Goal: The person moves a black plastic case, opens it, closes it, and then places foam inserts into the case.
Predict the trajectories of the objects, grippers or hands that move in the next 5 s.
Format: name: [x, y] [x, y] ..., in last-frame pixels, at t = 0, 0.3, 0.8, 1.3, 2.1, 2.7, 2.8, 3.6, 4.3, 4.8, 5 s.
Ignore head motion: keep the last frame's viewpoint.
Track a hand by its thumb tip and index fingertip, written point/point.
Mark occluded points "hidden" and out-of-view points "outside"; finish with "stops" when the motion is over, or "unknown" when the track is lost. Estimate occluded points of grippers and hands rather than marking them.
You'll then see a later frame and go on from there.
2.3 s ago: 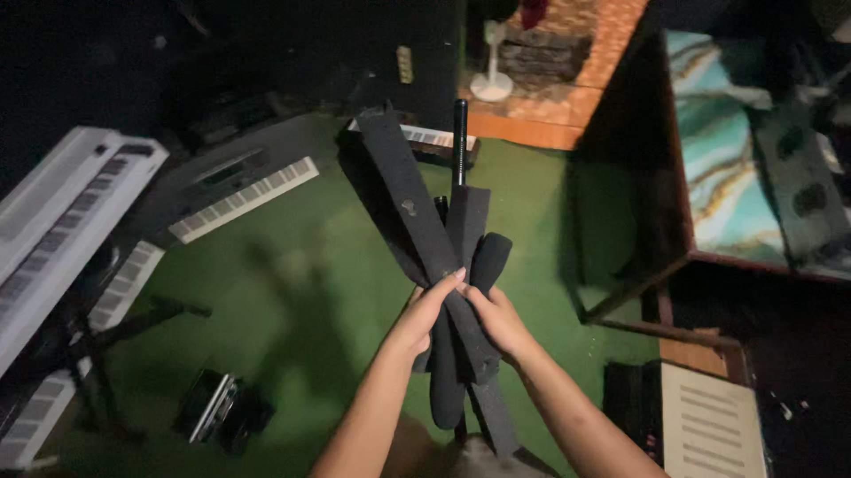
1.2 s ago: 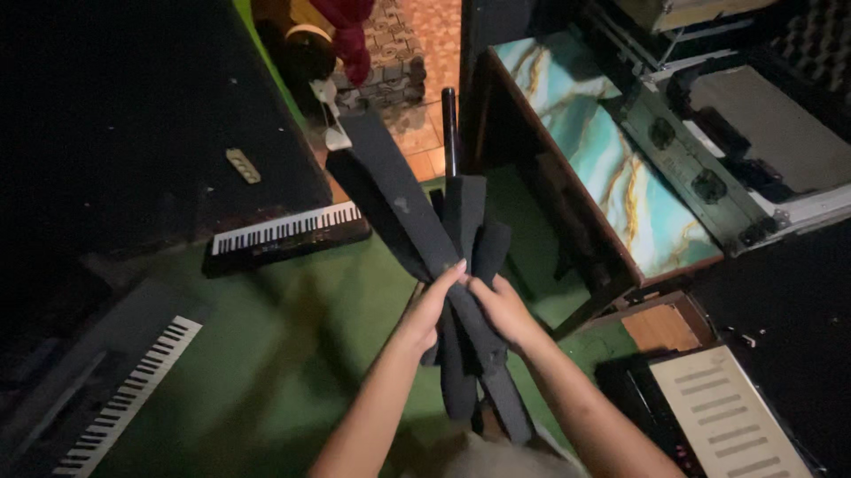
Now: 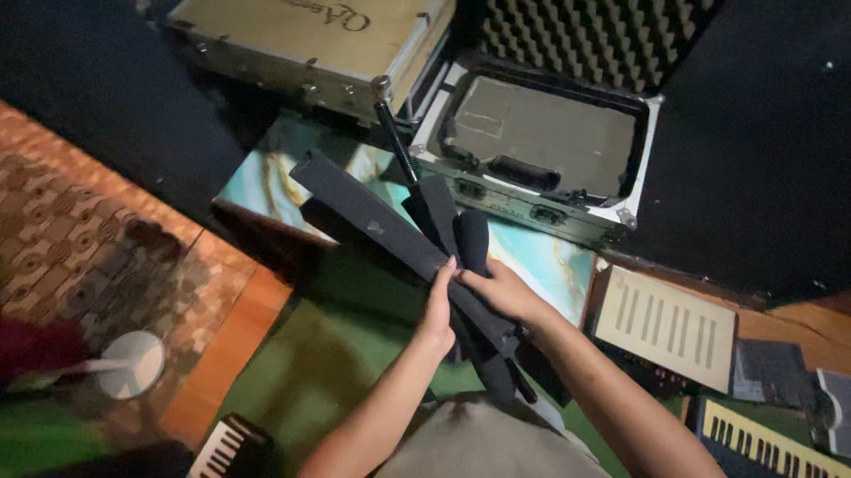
bundle of black foam pieces and microphone: [445, 272] [462, 239] [456, 223] [465, 238] [485, 221] [484, 205] [476, 213] stops
left hand: [448, 266]/[464, 269] [464, 230]/[477, 237] [468, 212]/[482, 222] [475, 207]/[499, 219] [491, 225]/[470, 257] [494, 215]/[480, 233] [495, 190]/[488, 193] [476, 131]/[473, 100] [513, 204]/[540, 186] [658, 414]/[721, 417] outside
right hand: [463, 277]/[461, 273] [478, 239]/[474, 240] [480, 209]/[481, 211] [482, 217]/[489, 217] [492, 195]/[526, 181] [514, 178]/[535, 159] [519, 168]/[539, 148] [576, 186]/[600, 157] [579, 324]/[630, 324] outside outside

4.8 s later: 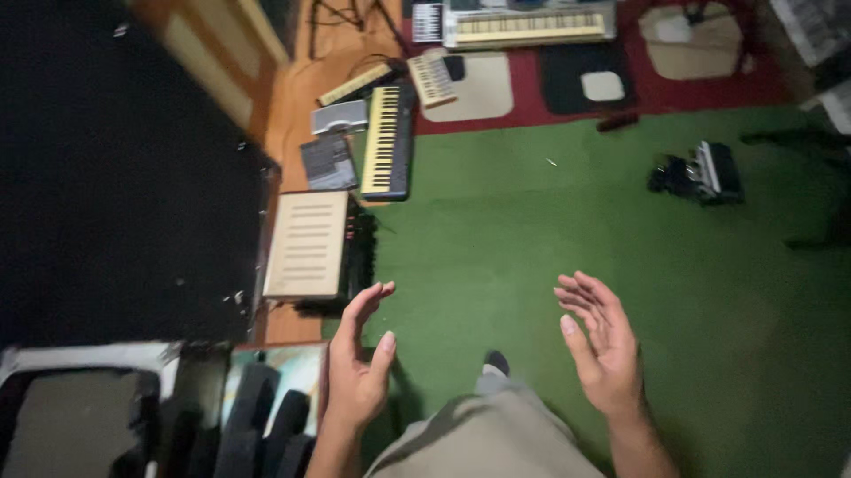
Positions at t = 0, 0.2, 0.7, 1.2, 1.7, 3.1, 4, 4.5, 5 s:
left hand: [391, 337]/[377, 288] [469, 275]/[463, 227] [508, 177]/[509, 139] [471, 95]/[473, 65] [480, 20]/outside outside outside outside outside
right hand: [567, 323]/[580, 277] [637, 281]/[655, 240] [654, 201]/[672, 169] [615, 120]/[632, 92] [605, 45]/[617, 21] outside outside outside outside

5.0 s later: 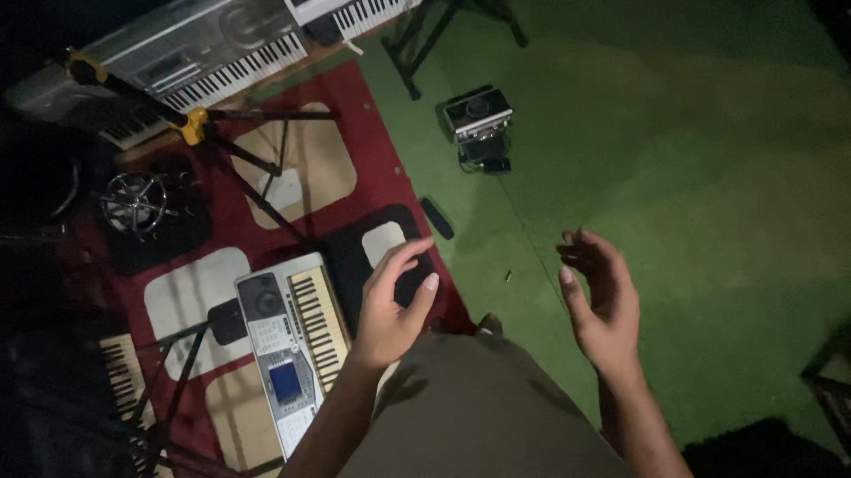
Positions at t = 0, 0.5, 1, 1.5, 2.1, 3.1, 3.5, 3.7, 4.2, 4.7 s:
black foam microphone windscreen: [436, 218] [436, 218] [436, 218] [436, 218] [414, 213] [411, 223] [402, 259] [401, 271] [394, 265] [446, 299]
small metal audio adapter: [507, 276] [507, 276] [507, 276] [507, 276] hidden hidden [457, 274] [471, 279] [497, 312] [577, 361]
left hand: [434, 276]/[427, 239] [413, 254]/[406, 219] [410, 231]/[409, 207] [417, 254]/[423, 239] [427, 238]/[435, 226] [428, 243]/[433, 223] [415, 256]/[406, 246] [400, 239]/[413, 243] [384, 234]/[403, 241] [441, 260]/[466, 262]
right hand: [562, 272]/[579, 235] [528, 266]/[546, 231] [495, 248]/[510, 223] [478, 270]/[486, 258] [492, 274]/[499, 264] [478, 249]/[479, 241] [456, 284]/[461, 273] [471, 296]/[481, 283] [493, 320]/[510, 315] [572, 371]/[590, 358]

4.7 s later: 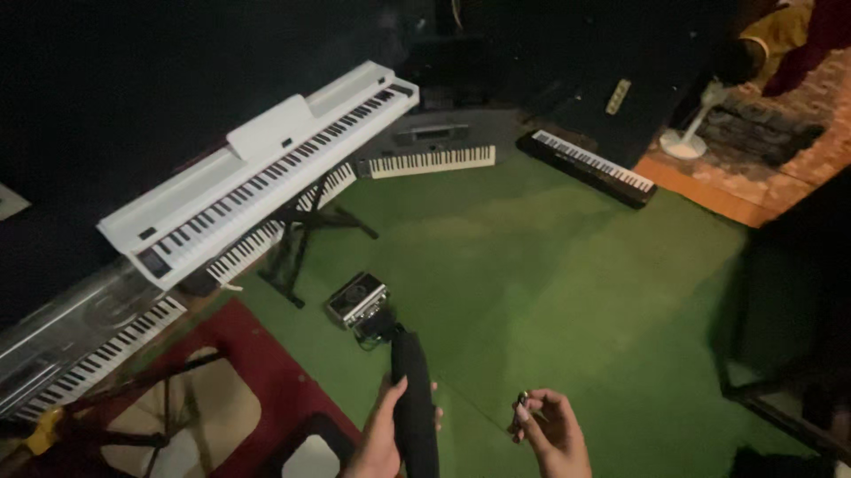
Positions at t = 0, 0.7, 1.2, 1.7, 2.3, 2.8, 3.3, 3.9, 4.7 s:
black foam microphone windscreen: [415, 405] [509, 321] [577, 249] [701, 218] [807, 202] outside outside outside outside
small metal audio adapter: [521, 400] [613, 363] [658, 341] [762, 307] outside outside outside outside outside
left hand: [399, 374]/[415, 372] [488, 311]/[505, 323] [556, 263]/[565, 270] [658, 242]/[665, 253] [752, 229]/[741, 241] [833, 180]/[824, 193] outside outside outside
right hand: [523, 411]/[528, 396] [608, 380]/[615, 369] [644, 359]/[663, 352] [742, 330]/[760, 324] outside outside outside outside outside

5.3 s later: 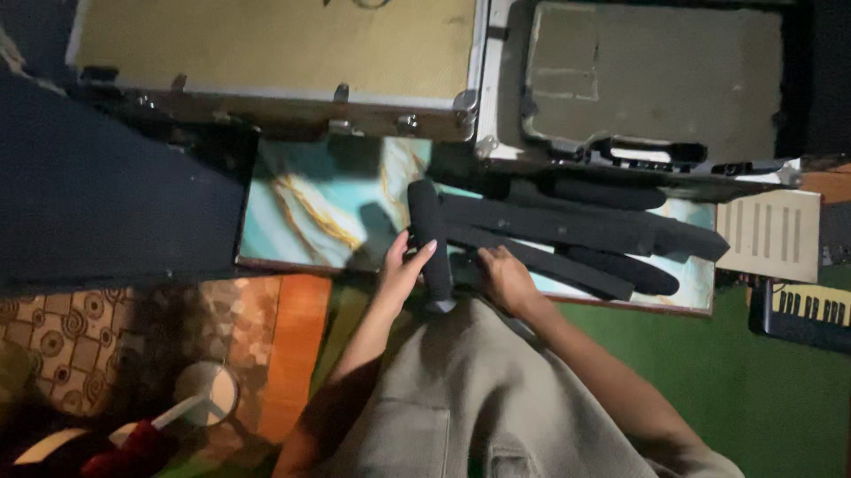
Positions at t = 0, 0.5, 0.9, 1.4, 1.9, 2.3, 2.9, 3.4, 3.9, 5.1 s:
black foam microphone windscreen: [431, 244] [437, 250] [444, 248] [522, 217] [621, 202] [621, 204] [592, 224] [564, 205] [564, 205] hidden
long black foam strip: [574, 226] [574, 226] [574, 226] [574, 226] [574, 226] [574, 226] [574, 226] [574, 226] [589, 225] [617, 212]
left hand: [432, 243]/[408, 228] [443, 254]/[422, 238] [449, 254]/[426, 234] [524, 243]/[508, 205] [636, 227]/[620, 180] [633, 227]/[619, 179] [596, 241]/[608, 206] [540, 221]/[521, 202] [498, 213]/[458, 183] [492, 196]/[481, 183]
right hand: [484, 282]/[482, 252] [496, 275]/[486, 250] [500, 281]/[500, 253] [649, 249]/[671, 221] [791, 228]/[823, 198] [756, 225]/[775, 201] [650, 247]/[655, 216] [631, 255]/[643, 221] [630, 257]/[638, 219] [748, 216]/[755, 200]

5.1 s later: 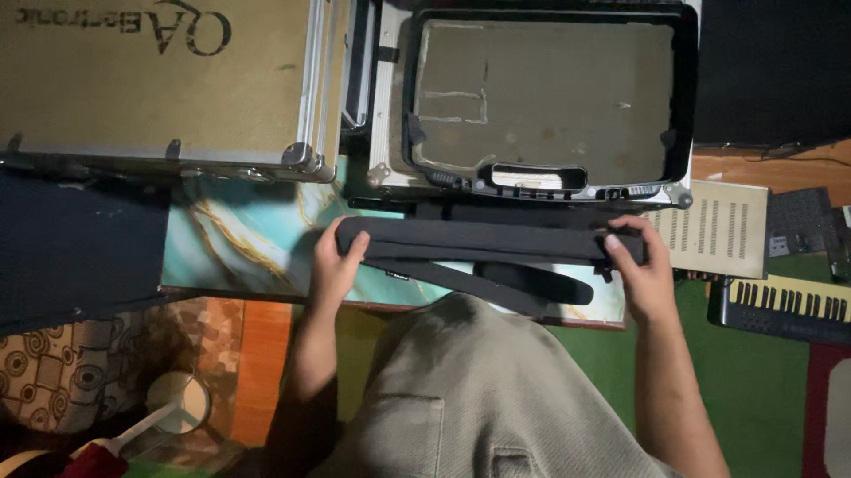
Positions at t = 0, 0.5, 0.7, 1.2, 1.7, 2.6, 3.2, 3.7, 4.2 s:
long black foam strip: [489, 243] [510, 231] [513, 227] [521, 196] [518, 90] [530, 39] [529, 32] [538, 45] [538, 45]
left hand: [366, 234]/[360, 220] [373, 219]/[375, 200] [383, 219]/[376, 193] [393, 172]/[379, 164] [398, 54]/[376, 46] outside [477, 26]/outside [441, 48]/outside [482, 194]/[476, 125]
right hand: [606, 243]/[614, 226] [641, 229]/[637, 212] [649, 229]/[654, 206] [668, 204]/[683, 182] [669, 68]/[686, 55] [654, 40]/[681, 10] [619, 38]/outside [637, 63]/outside [615, 191]/[654, 129]

